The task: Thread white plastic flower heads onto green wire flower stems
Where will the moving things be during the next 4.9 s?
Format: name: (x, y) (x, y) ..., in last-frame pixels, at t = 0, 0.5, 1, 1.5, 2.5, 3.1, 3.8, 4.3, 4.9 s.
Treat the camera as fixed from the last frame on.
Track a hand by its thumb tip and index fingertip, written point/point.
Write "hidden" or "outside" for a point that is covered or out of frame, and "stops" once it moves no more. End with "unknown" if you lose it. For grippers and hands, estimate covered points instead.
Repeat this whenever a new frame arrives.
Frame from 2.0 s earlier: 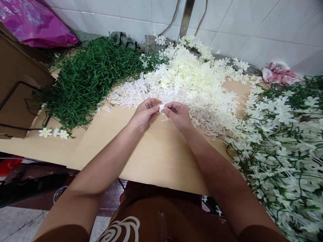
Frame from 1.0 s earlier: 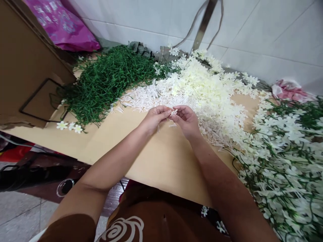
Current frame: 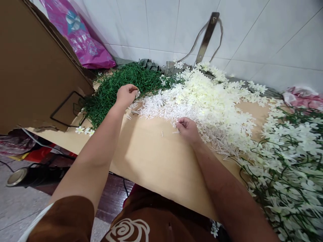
white plastic flower head: (177, 123) (180, 120) (177, 124) (177, 126) (173, 127) (173, 126) (174, 124) (174, 126) (175, 148)
green wire stem: hidden (164, 118) (171, 131) (168, 133) (168, 133) (169, 133) (171, 134) (171, 134) (158, 149)
left hand: (137, 92)/(138, 91) (169, 112)/(167, 113) (177, 126)/(173, 127) (176, 127)/(172, 126) (177, 126)/(170, 127) (175, 125)/(170, 128) (179, 125)/(168, 131) (180, 127)/(168, 131) (179, 145)/(166, 149)
right hand: (175, 123)/(177, 125) (180, 119)/(181, 121) (179, 124)/(180, 124) (177, 124)/(180, 125) (170, 129)/(176, 128) (172, 126)/(177, 126) (172, 127)/(177, 126) (171, 128)/(177, 126) (177, 137)/(175, 137)

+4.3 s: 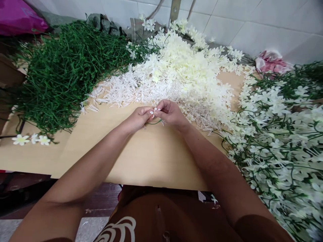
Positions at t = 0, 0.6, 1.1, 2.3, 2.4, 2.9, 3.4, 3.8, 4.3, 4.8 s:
white plastic flower head: (154, 112) (158, 139) (164, 119) (171, 118) stops
green wire stem: (152, 122) (139, 145) hidden (153, 122) (153, 122) (153, 122) (153, 122) (153, 122) (153, 122) (163, 120)
white plastic flower head: hidden hidden hidden (167, 98) (167, 98) (165, 101) (165, 99) (167, 100) (174, 102) (179, 101)
left hand: (161, 112)/(148, 119) (162, 135)/(149, 142) (166, 117)/(160, 125) (167, 100)/(163, 99) (166, 100)/(163, 98) (170, 103)/(164, 101) (165, 98)/(159, 94) (168, 101)/(163, 97) (166, 124)/(165, 122) (162, 129)/(164, 129)
right hand: (150, 115)/(158, 111) (160, 123)/(158, 124) (196, 85)/(203, 88) (169, 97)/(169, 97) (169, 97)/(168, 98) (167, 100)/(166, 103) (167, 98)/(169, 97) (169, 104)/(169, 96) (172, 101)/(178, 101) (182, 103)/(181, 97)

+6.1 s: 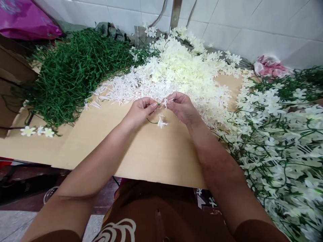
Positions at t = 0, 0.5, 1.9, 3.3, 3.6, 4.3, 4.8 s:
white plastic flower head: (166, 102) (161, 105) (156, 113) hidden hidden hidden hidden
left hand: (162, 104)/(156, 108) (162, 105)/(155, 109) (160, 112)/(156, 115) (162, 106)/(160, 112) (161, 105)/(160, 110) (137, 92)/(140, 94) (84, 79)/(82, 72)
right hand: (167, 103)/(169, 101) (161, 106)/(166, 104) (154, 117)/(161, 114) unknown

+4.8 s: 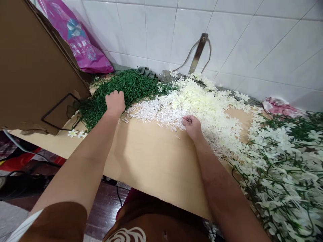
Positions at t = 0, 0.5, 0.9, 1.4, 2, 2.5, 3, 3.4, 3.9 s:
green wire stem: hidden (119, 85) (121, 83) (153, 109) (160, 118) (162, 124) (161, 132) hidden hidden
left hand: (124, 101)/(123, 96) (119, 86)/(119, 83) (121, 83)/(121, 80) (151, 107)/(153, 107) (162, 114)/(161, 117) (167, 125)/(167, 124) (180, 143)/(176, 147) (190, 124)/(190, 123) (191, 116)/(192, 115)
right hand: (184, 120)/(183, 119) (182, 121)/(182, 121) (181, 122)/(179, 123) (174, 137)/(175, 135) (179, 132)/(177, 131) (168, 131)/(170, 133) (190, 119)/(192, 118) (212, 110)/(217, 111) (212, 109)/(216, 111)

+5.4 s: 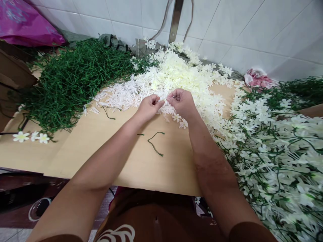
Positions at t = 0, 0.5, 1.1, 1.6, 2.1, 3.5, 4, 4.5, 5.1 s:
green wire stem: (150, 141) (150, 141) (150, 141) (150, 141) (150, 141) (150, 141) (152, 133) (153, 130) (153, 130)
white plastic flower head: (165, 100) (167, 97) (163, 99) (164, 99) (164, 101) (171, 99) (168, 110) (166, 116) (163, 119)
left hand: (163, 102)/(157, 105) (166, 98)/(165, 100) (162, 99)/(159, 101) (162, 100)/(159, 103) (162, 101)/(160, 104) (163, 125)/(162, 122) (161, 123)/(160, 123) (163, 119)/(163, 119) (165, 119)/(161, 120)
right hand: (166, 98)/(169, 99) (168, 96)/(170, 96) (166, 98)/(168, 99) (167, 96)/(167, 97) (165, 98)/(164, 99) (164, 97)/(169, 98) (165, 108)/(168, 108) (165, 118)/(169, 117) (160, 121)/(166, 120)

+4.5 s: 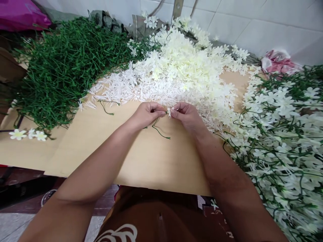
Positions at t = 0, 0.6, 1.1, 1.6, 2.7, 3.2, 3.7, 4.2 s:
green wire stem: (155, 126) (155, 127) (151, 130) (155, 126) (151, 138) stops
white plastic flower head: (170, 111) (166, 114) (164, 118) (168, 112) (166, 124) stops
left hand: (166, 114)/(166, 113) (168, 114)/(164, 115) (167, 118)/(161, 118) (169, 114)/(162, 117) (160, 113)/(162, 116) (183, 107)/(183, 107) (177, 106)/(173, 105) (171, 107)/(171, 107)
right hand: (168, 113)/(173, 112) (162, 117)/(170, 115) (159, 120)/(168, 118) (165, 114)/(171, 114) (182, 110)/(182, 111) (202, 93)/(206, 95) (179, 105)/(181, 106) (175, 108)/(177, 110)

